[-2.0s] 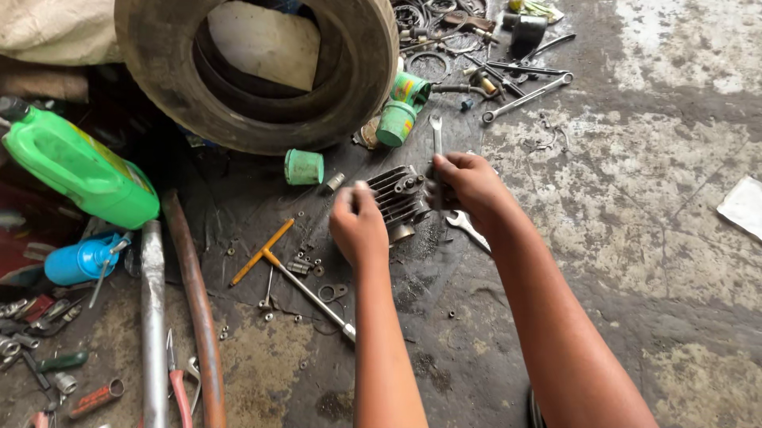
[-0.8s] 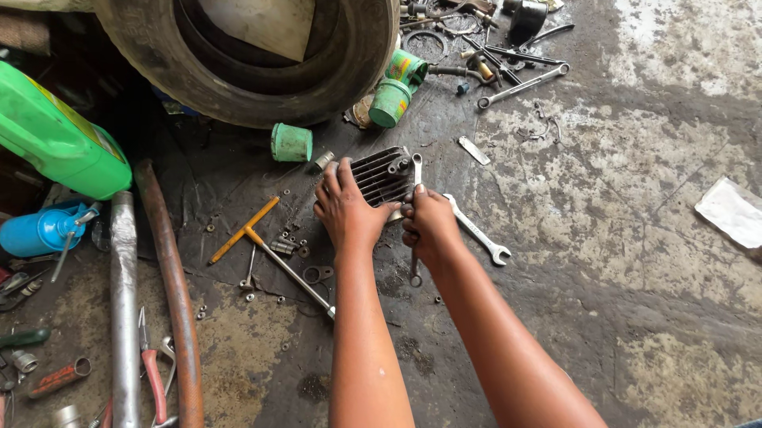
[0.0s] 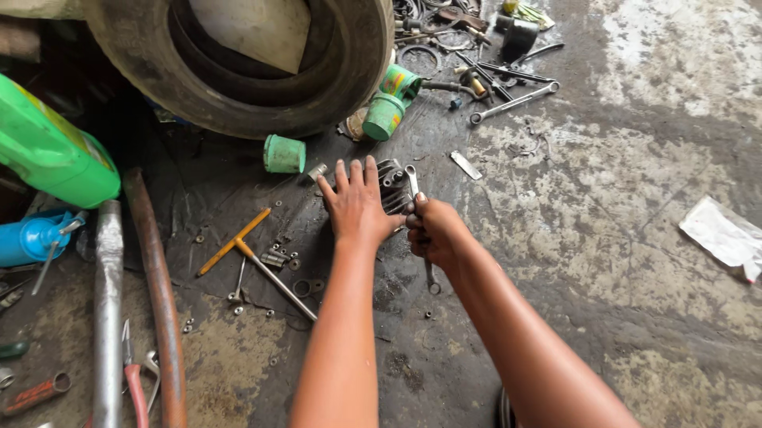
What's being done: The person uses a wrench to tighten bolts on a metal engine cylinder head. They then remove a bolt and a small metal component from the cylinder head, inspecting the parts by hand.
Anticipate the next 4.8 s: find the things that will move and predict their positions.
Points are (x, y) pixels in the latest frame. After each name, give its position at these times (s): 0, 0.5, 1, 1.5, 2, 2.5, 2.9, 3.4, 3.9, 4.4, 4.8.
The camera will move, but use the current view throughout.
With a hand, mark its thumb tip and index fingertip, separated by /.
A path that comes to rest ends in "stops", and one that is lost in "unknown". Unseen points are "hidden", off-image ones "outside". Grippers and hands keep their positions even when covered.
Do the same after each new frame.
long silver ring wrench: (423, 229) (444, 222) (446, 210) (460, 209) (476, 183) (472, 170) (468, 139) (478, 143) (427, 141) (424, 143) (447, 182)
finned metal cylinder head: (375, 196) (372, 208) (377, 198) (370, 211) (374, 199) (374, 208) (383, 205) (380, 201) (381, 210) (384, 211) (379, 216)
left hand: (405, 219)/(365, 158) (417, 182)/(370, 167) (418, 179)/(375, 146) (414, 194)/(381, 170) (417, 192)/(390, 168) (413, 209)/(393, 179) (422, 216)/(405, 182) (426, 191)/(396, 168) (422, 233)/(401, 198) (424, 223)/(403, 188) (412, 189)/(389, 176)
right hand: (418, 195)/(412, 211) (426, 184)/(431, 210) (425, 180)/(434, 201) (427, 188)/(448, 205) (438, 182)/(462, 189) (439, 187)/(462, 177) (447, 182)/(463, 162) (444, 171)/(468, 162) (436, 203)/(426, 178) (427, 182)/(428, 155) (409, 172)/(424, 184)

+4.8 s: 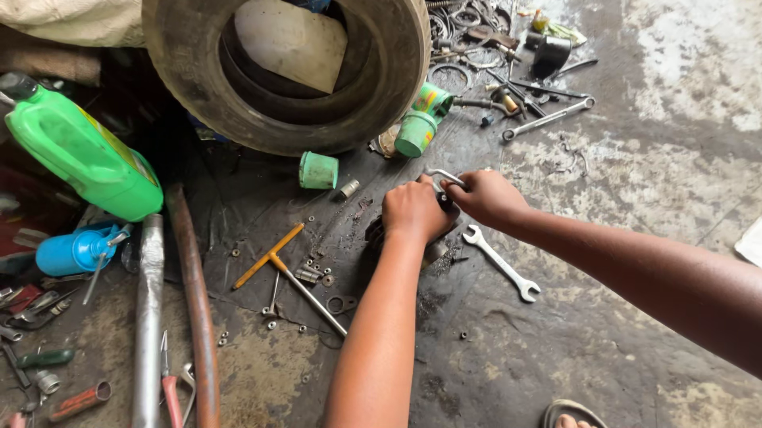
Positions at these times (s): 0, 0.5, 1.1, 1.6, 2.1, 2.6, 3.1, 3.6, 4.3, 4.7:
long silver ring wrench: (486, 197) (472, 192) (482, 229) (482, 237) (485, 229) (504, 197) (458, 115) (442, 365) stops
finned metal cylinder head: (411, 228) (406, 227) (412, 226) (418, 223) (416, 226) (399, 212) (403, 216) (406, 213) (399, 217) (398, 213)
left hand: (446, 203)/(423, 189) (451, 189)/(422, 182) (453, 189)/(409, 181) (460, 188)/(414, 181) (454, 188)/(415, 179) (444, 209)/(418, 181) (451, 211)/(428, 187) (452, 205)/(422, 183) (438, 199)/(420, 183) (446, 206)/(421, 184)
right hand: (444, 185)/(458, 198) (446, 187)/(464, 195) (464, 187)/(465, 213) (462, 183)/(461, 214) (459, 176)/(466, 213) (459, 190)/(478, 201) (457, 109)/(471, 112) (471, 228)/(485, 237) (439, 190)/(451, 193) (446, 189)/(437, 187)

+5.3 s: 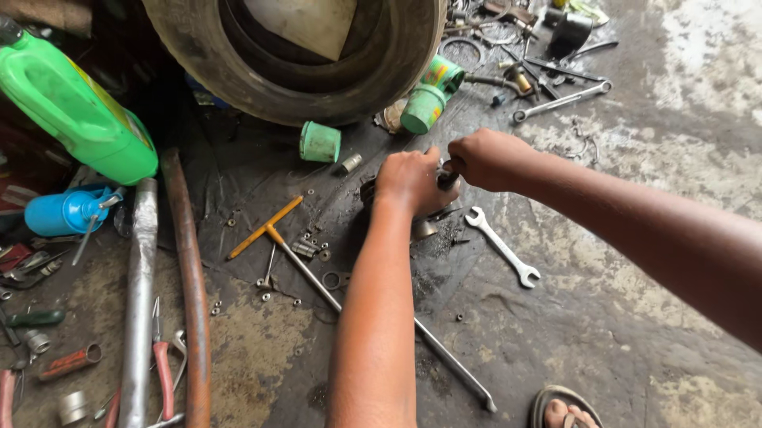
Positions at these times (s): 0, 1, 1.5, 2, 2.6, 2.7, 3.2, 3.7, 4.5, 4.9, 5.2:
right hand: (448, 166)/(463, 167) (456, 163)/(475, 161) (453, 167)/(472, 176) (470, 168)/(464, 163) (458, 168)/(473, 164) (459, 168)/(471, 164) (462, 163)/(459, 158) (458, 166)/(472, 178) (476, 167)/(467, 162) (459, 168)/(478, 178) (465, 172)/(475, 175)

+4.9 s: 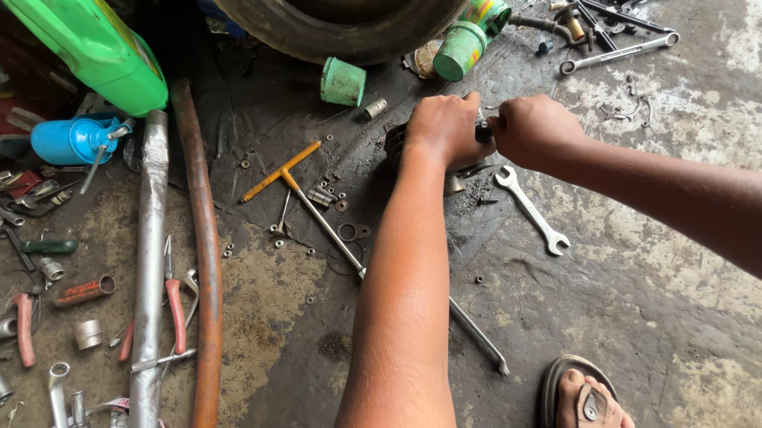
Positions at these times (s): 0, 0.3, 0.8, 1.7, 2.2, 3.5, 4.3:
long silver ring wrench: (470, 326) (470, 326) (470, 326) (537, 190) (509, 182) (512, 183) (560, 131)
right hand: (489, 119)/(509, 132) (495, 124)/(506, 128) (507, 127)/(508, 117) (536, 180)/(531, 187) (513, 163)/(504, 182) (513, 163)/(504, 184) (548, 133)/(574, 160)

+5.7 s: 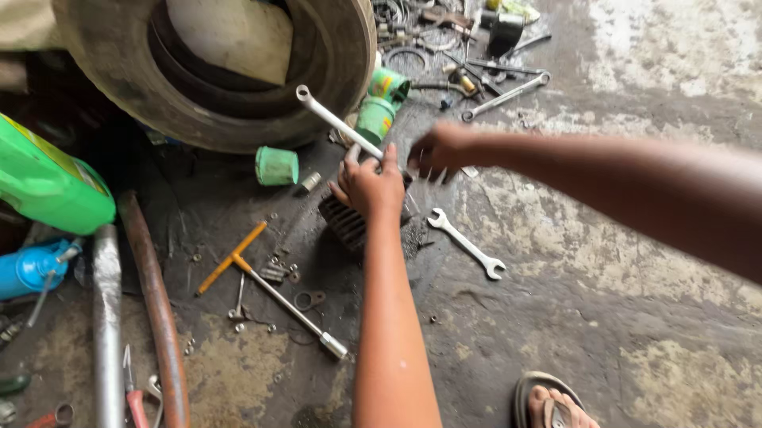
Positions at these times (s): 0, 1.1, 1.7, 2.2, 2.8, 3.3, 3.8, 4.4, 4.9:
long silver ring wrench: (348, 131) (443, 167) (461, 191) (411, 120) (498, 270) (476, 342) stops
left hand: (395, 148)/(385, 161) (451, 288)/(451, 294) (519, 160)/(522, 159) (364, 223)/(366, 216) (360, 189)/(350, 178) (358, 194)/(350, 177) stops
right hand: (416, 169)/(415, 168) (413, 173)/(412, 175) (397, 181)/(419, 190) (398, 185)/(409, 178) (446, 231)/(463, 248) (397, 174)/(417, 187) (397, 182)/(421, 185) (399, 180)/(416, 190) (409, 181)/(404, 180)

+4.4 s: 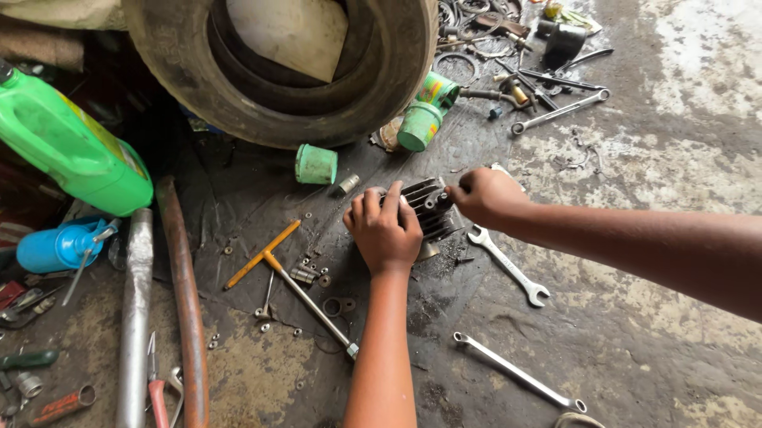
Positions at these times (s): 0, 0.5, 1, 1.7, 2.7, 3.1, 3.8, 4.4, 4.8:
right hand: (448, 189)/(464, 201) (460, 192)/(455, 190) (448, 191)/(472, 203) (446, 187)/(470, 196) (447, 185)/(467, 198) (448, 191)/(466, 188) (458, 195)/(451, 190) (460, 198)/(459, 191) (439, 190)/(458, 193)

